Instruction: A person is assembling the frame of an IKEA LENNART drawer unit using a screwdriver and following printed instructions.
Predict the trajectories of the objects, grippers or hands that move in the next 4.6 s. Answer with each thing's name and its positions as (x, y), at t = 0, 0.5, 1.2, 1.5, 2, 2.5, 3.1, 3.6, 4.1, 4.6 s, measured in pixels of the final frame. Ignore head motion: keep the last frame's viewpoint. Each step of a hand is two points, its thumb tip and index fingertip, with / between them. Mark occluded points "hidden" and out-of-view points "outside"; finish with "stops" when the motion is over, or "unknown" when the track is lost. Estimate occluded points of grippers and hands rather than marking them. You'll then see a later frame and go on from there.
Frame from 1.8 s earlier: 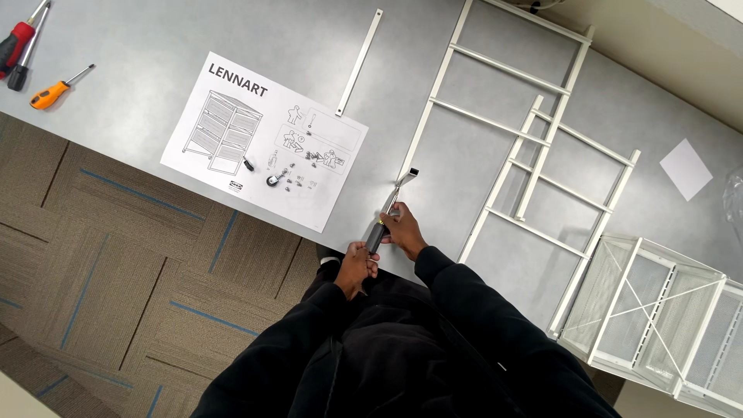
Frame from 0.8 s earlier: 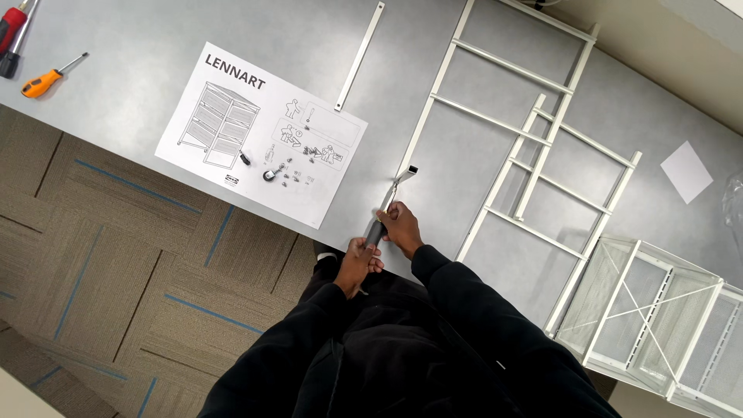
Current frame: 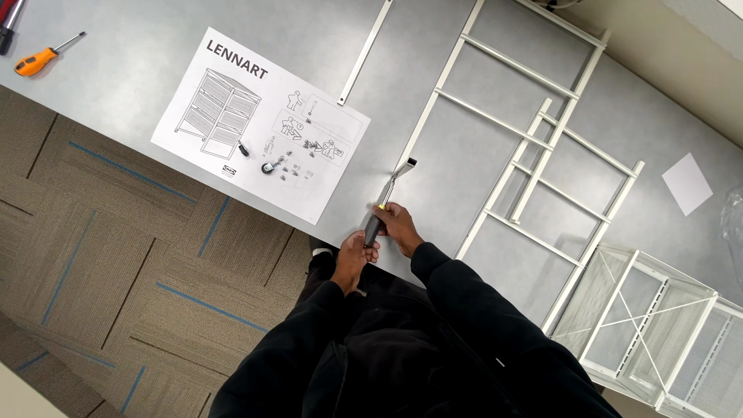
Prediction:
black and yellow screwdriver: (378, 214) (378, 212) (375, 211) (373, 212) (373, 211) (372, 208) (371, 208) (372, 208) (373, 208) (333, 228)
left hand: (363, 233)/(370, 234) (363, 230)/(364, 227) (372, 229)/(364, 223) (371, 227)/(363, 221) (371, 227)/(358, 219) (360, 221)/(356, 219) (362, 217)/(355, 216) (363, 215)/(350, 214) (355, 215)/(363, 218) (318, 238)/(324, 240)
right hand: (373, 207)/(377, 214) (371, 207)/(375, 214) (369, 205)/(375, 215) (370, 203)/(381, 206) (395, 178)/(387, 179) (394, 175)/(385, 175) (394, 176)/(386, 175) (393, 176)/(385, 175) (392, 177)/(387, 178) (342, 176)/(340, 179)

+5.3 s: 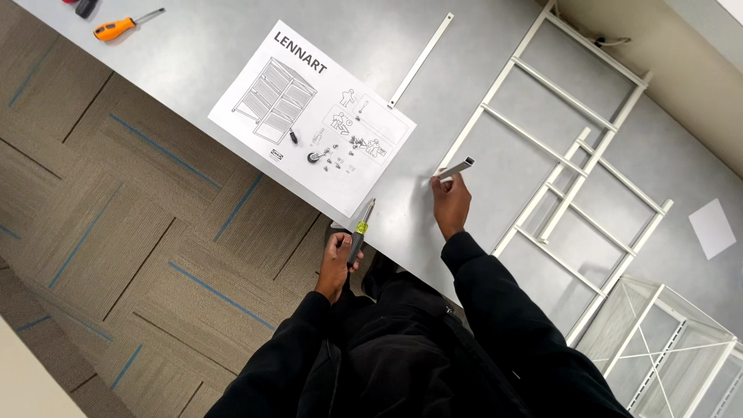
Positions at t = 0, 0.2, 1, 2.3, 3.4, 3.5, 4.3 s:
black and yellow screwdriver: (361, 230) (362, 230) (326, 240) (361, 196) (386, 164) stops
short white metal crossbar: (455, 170) (460, 162) (436, 109) (428, 69) stops
white ladder-like side frame: (548, 116) (548, 116) (548, 116) (548, 116) (564, 122) (560, 120) (607, 210)
left hand: (346, 238)/(350, 239) (348, 238)/(350, 240) (313, 251)/(317, 251) (351, 216)/(353, 208) (438, 178)/(430, 169) (439, 173)/(435, 164) (460, 249)/(459, 246)
right hand: (434, 179)/(441, 174) (436, 171)/(435, 170) (423, 120)/(429, 121) (429, 166)/(429, 156) (546, 240)/(554, 239) (545, 232)/(549, 227) (567, 331)/(569, 318)

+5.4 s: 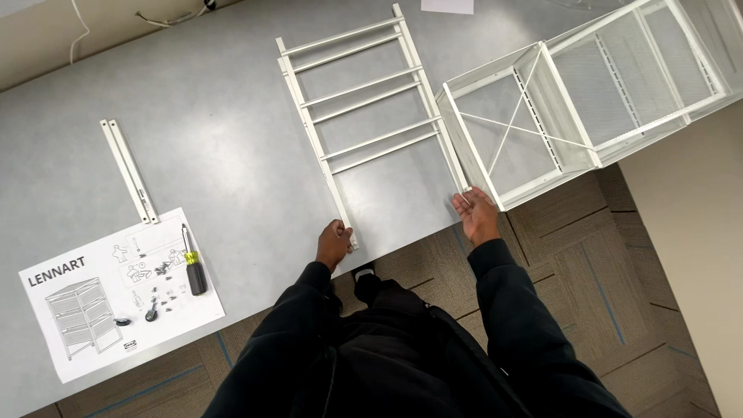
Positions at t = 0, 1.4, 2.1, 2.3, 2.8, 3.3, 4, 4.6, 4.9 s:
left hand: (349, 229)/(349, 232) (334, 268)/(334, 262) (250, 333)/(268, 328) (244, 338)/(264, 331) (228, 339)/(248, 327) (187, 356)/(203, 337) (87, 363)/(75, 345) (238, 289)/(227, 259) (170, 327)/(166, 302)
right hand: (468, 194)/(473, 187) (366, 250)/(361, 246) (326, 302)/(322, 292) (335, 301)/(331, 290) (358, 284)/(356, 270) (396, 248)/(394, 234) (443, 207)/(430, 178) (280, 291)/(268, 257) (371, 246)/(368, 214)

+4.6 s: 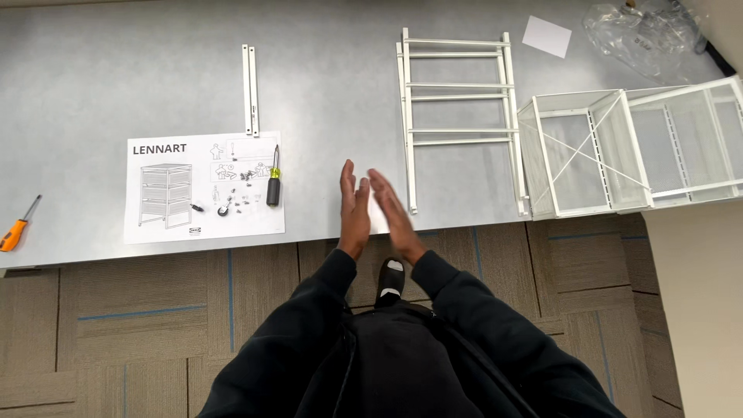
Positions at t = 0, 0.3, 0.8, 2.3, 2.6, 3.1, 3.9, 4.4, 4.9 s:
white ladder-like side frame: (461, 107) (461, 107) (461, 107) (461, 107) (461, 107) (462, 113) (457, 124) (381, 118) (333, 118)
left hand: (353, 177)/(339, 162) (287, 191)/(278, 180) (251, 208)/(240, 197) (357, 200)/(355, 190) (408, 196)/(397, 188) (414, 198)/(401, 185) (388, 181)/(388, 195) (329, 198)/(333, 211) (287, 197)/(288, 208)
right hand: (386, 189)/(373, 170) (468, 179)/(461, 166) (503, 195)/(492, 180) (493, 263)/(503, 253) (514, 242)/(527, 230) (543, 214)/(548, 204) (498, 204)/(495, 198) (452, 188)/(445, 182) (408, 187)/(404, 182)

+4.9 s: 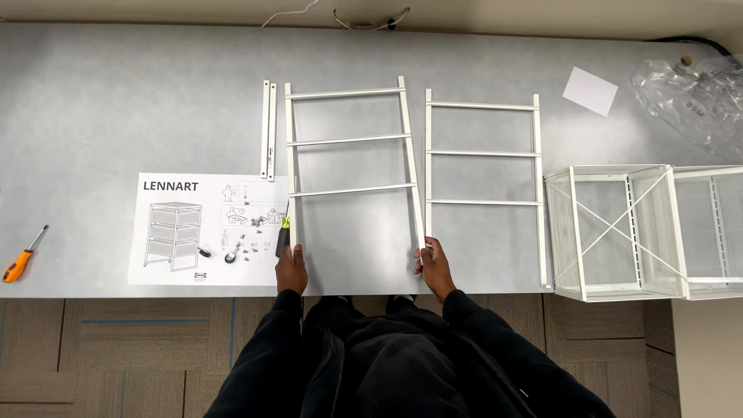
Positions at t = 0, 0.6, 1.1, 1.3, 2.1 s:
left hand: (296, 245)/(297, 253) (309, 249)/(293, 231) (316, 248)/(302, 228) (304, 221)/(298, 211) (291, 178)/(277, 171)
right hand: (424, 249)/(421, 240) (412, 258)/(422, 246) (417, 260)/(427, 250) (417, 266)/(428, 256) (433, 311)/(440, 302)

